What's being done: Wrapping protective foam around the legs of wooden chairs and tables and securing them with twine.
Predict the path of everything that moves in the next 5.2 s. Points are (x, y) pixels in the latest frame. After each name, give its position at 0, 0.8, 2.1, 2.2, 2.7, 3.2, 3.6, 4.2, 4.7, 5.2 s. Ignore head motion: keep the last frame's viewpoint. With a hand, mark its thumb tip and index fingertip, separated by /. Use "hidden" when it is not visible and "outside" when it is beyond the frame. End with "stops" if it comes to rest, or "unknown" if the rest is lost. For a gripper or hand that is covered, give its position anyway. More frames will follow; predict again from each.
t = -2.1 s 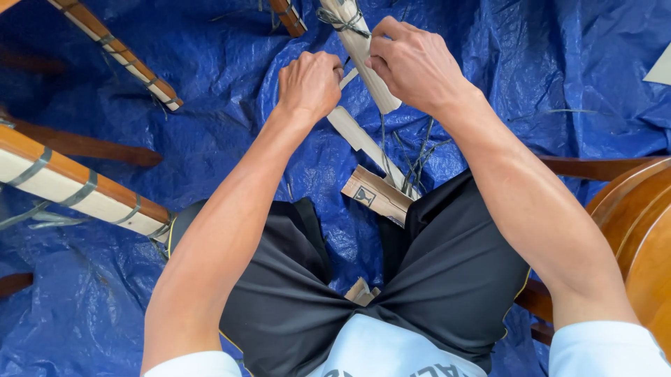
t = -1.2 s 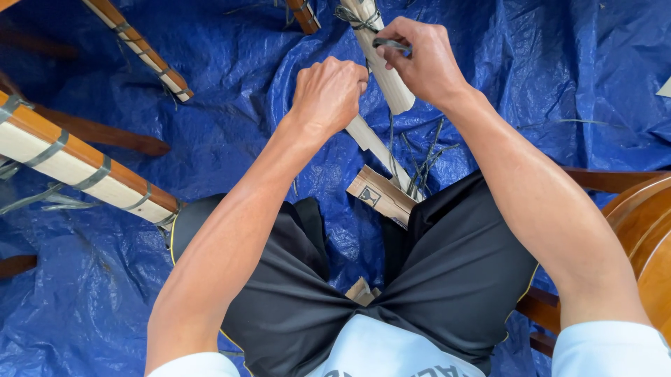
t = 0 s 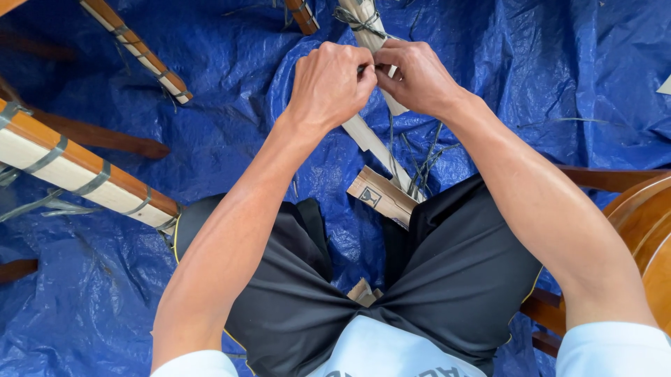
grey-green twine piece: (369, 69) (379, 69) (385, 53) (385, 52) (386, 53) (388, 52) (388, 54) (386, 61) (391, 57) (390, 54)
left hand: (370, 67)/(369, 67) (375, 56)/(369, 75) (343, 58)/(345, 62) (342, 57)/(344, 61) (340, 48)/(341, 52) (377, 57)/(368, 56) (377, 58)/(374, 65) (375, 53)/(385, 60) (376, 57)/(378, 63) (376, 60)/(375, 65)
right hand: (375, 74)/(373, 65) (387, 63)/(391, 55) (429, 21)/(443, 17) (398, 47)/(408, 36) (399, 50)/(412, 53) (400, 51)/(403, 57) (397, 53)/(401, 57) (383, 78)/(379, 85) (391, 63)/(390, 70) (387, 59)/(382, 61)

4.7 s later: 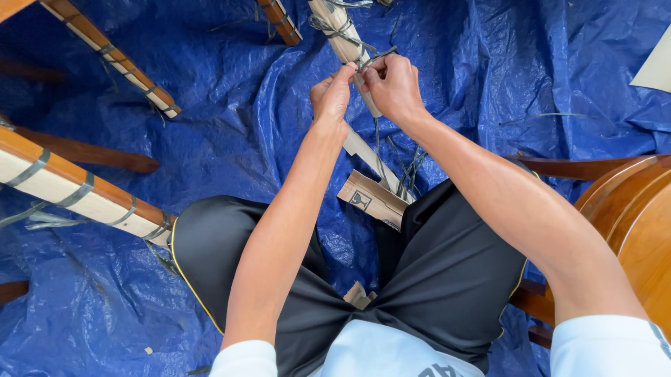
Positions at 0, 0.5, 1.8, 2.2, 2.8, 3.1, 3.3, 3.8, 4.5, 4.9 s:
grey-green twine piece: (363, 65) (361, 62) (360, 62) (371, 51) stops
grey-green twine piece: hidden hidden hidden hidden hidden (381, 153) (374, 146) (385, 118) (396, 58) (392, 66)
left hand: (354, 65)/(357, 71) (353, 68)/(353, 73) (338, 58)/(335, 61) (376, 159)/(374, 152) (387, 180)/(387, 162) (389, 175)/(380, 164) (388, 158)/(391, 154) (397, 130)/(402, 125) (330, 61)/(330, 46) (362, 89)/(363, 75)
right hand: (367, 70)/(367, 77) (363, 67)/(358, 69) (393, 48)/(400, 66) (450, 52)/(445, 65) (430, 60)/(437, 72) (423, 53)/(430, 64) (437, 28)/(433, 39) (413, 15)/(409, 34) (430, 45)/(419, 49) (392, 70)/(387, 68)

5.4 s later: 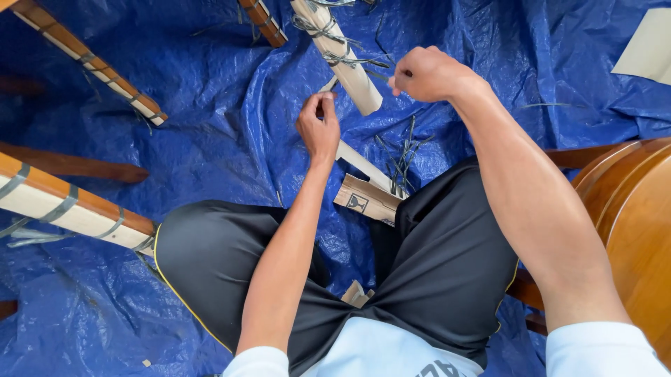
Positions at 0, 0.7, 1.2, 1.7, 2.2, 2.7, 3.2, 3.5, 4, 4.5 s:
grey-green twine piece: (375, 74) (359, 108) (341, 90) (334, 97) (344, 96) (351, 94) (355, 74) (359, 74) (355, 77) (349, 78)
left hand: (327, 93)/(333, 93) (337, 104)/(337, 113) (350, 109)/(350, 114) (357, 102)/(355, 109) (320, 77)/(323, 77) (348, 84)/(349, 92) (331, 87)/(334, 88) (321, 87)/(322, 87) (319, 85)/(320, 85) (323, 90)/(324, 92)
right hand: (398, 76)/(397, 86) (374, 84)/(364, 81) (358, 88)/(353, 83) (357, 89)/(346, 85) (350, 97)/(355, 94) (360, 89)/(360, 81) (371, 67)/(376, 67) (384, 59)/(394, 63) (372, 74)/(368, 76) (359, 67)/(371, 60)

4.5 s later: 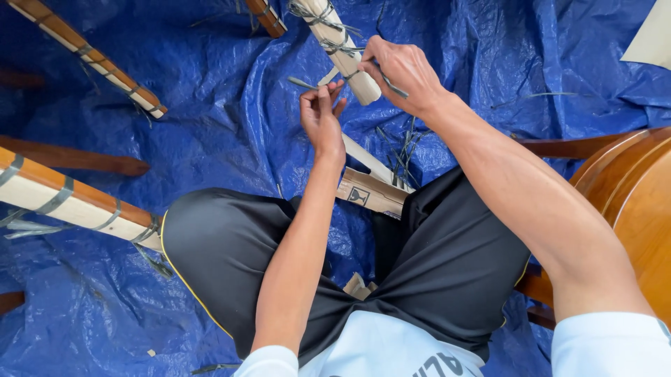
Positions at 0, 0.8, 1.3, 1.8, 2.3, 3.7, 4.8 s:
grey-green twine piece: (350, 75) (345, 61) (352, 74) (343, 66) (350, 71) (363, 53) (363, 53)
left hand: (324, 88)/(325, 91) (334, 60)/(335, 57) (350, 77)/(347, 66) (344, 66)/(347, 76) (333, 71)/(337, 72) (413, 177)/(405, 163) (362, 164)/(364, 167)
right hand: (361, 65)/(372, 58) (348, 73)/(353, 73) (348, 73)/(353, 67) (356, 70)/(359, 62) (368, 66)/(377, 62) (430, 44)/(428, 48) (419, 52)/(420, 51)

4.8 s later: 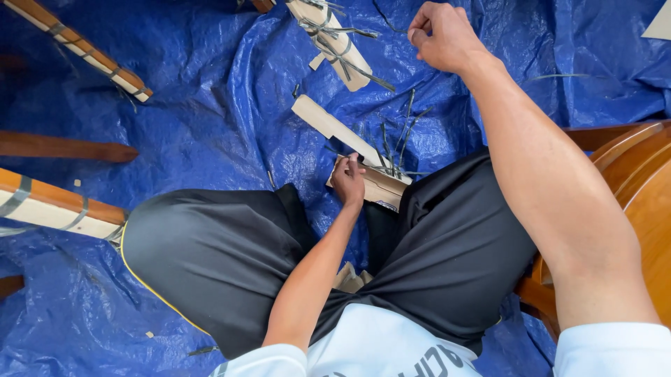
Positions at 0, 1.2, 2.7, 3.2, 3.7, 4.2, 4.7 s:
grey-green twine piece: (351, 160) (375, 47) (359, 85) (348, 79) (353, 70) (341, 66) (353, 81)
left hand: (356, 155)/(358, 158) (344, 72)/(338, 39) (349, 69)/(351, 89) (341, 76)/(350, 86) (338, 74)/(340, 87) (334, 82)/(345, 91) (353, 88)/(357, 103)
right hand: (415, 35)/(416, 33) (383, 46)/(375, 45) (355, 93)/(357, 103) (332, 118)/(344, 122) (368, 35)/(368, 35) (364, 74)/(358, 68) (361, 85)/(353, 74)

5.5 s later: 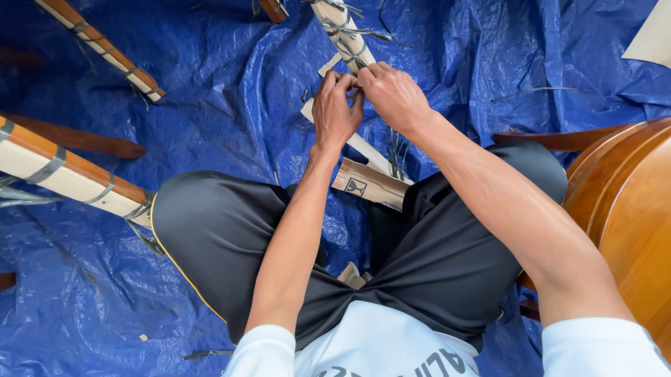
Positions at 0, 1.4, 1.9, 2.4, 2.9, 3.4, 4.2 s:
left hand: (357, 90)/(355, 85) (343, 84)/(342, 82) (363, 84)/(361, 75) (356, 79)/(358, 76) (347, 80)/(349, 82) (362, 78)/(356, 80) (356, 82)/(356, 72)
right hand: (367, 90)/(366, 85) (381, 73)/(381, 70) (368, 78)/(369, 75) (370, 80)/(367, 76) (370, 80)/(372, 76) (370, 79)/(367, 74) (364, 74)/(370, 75)

